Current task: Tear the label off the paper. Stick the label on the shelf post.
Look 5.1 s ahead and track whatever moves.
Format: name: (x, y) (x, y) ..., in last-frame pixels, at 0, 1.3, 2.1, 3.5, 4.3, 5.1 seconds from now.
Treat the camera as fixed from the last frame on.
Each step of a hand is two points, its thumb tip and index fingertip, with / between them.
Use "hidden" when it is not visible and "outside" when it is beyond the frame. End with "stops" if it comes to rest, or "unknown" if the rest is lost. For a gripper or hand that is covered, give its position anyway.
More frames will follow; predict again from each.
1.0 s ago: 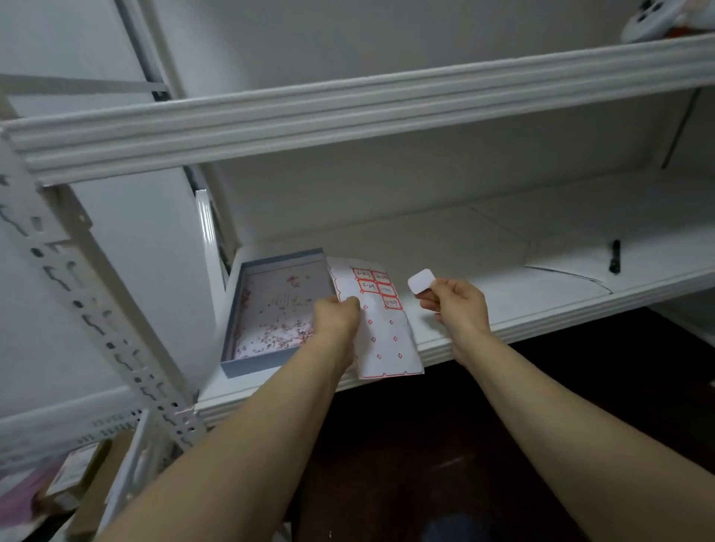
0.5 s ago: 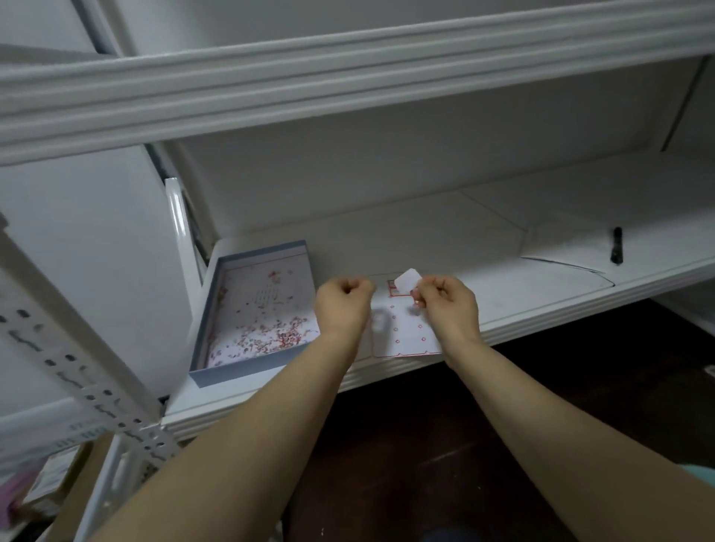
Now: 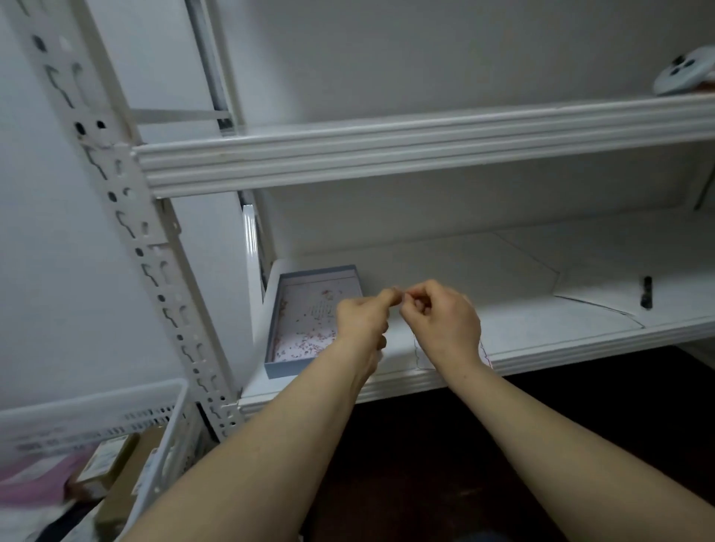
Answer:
small red-bordered label: hidden (194, 317) (157, 297) stops
left hand: (403, 294)/(388, 311) (191, 317)/(189, 329) (149, 295)/(149, 300) (153, 293)/(152, 304) (153, 286)/(159, 273) (160, 296)/(162, 278)
right hand: (407, 295)/(410, 299) (212, 315)/(209, 321) (166, 298)/(170, 300) (171, 288)/(180, 301) (163, 292)/(164, 270) (154, 294)/(170, 271)

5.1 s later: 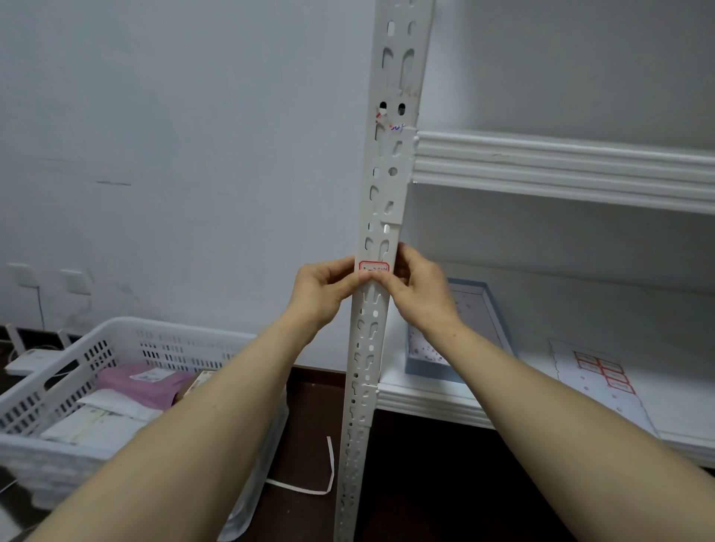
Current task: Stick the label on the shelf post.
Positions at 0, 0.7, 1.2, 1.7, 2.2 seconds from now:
right hand: (366, 268)/(376, 249) (379, 262)/(378, 249) (387, 278)/(374, 250) (380, 263)/(376, 248) (371, 263)/(376, 252)

